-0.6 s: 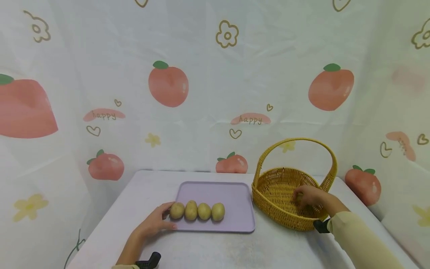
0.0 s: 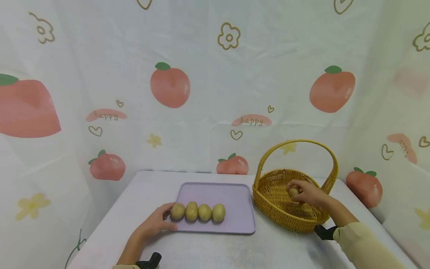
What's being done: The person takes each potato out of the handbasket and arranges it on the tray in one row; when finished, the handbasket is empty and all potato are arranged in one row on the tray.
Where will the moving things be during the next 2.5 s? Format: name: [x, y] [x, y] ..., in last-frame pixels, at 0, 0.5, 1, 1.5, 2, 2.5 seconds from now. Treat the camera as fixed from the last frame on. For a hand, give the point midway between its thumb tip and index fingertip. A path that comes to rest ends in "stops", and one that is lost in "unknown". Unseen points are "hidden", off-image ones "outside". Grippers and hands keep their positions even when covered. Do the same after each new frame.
yellow-brown potato: [294, 193] [282, 187] [261, 193] [246, 203] [235, 213] hidden
right hand: [288, 196] [275, 192] [256, 197] [240, 208] [229, 216] unknown

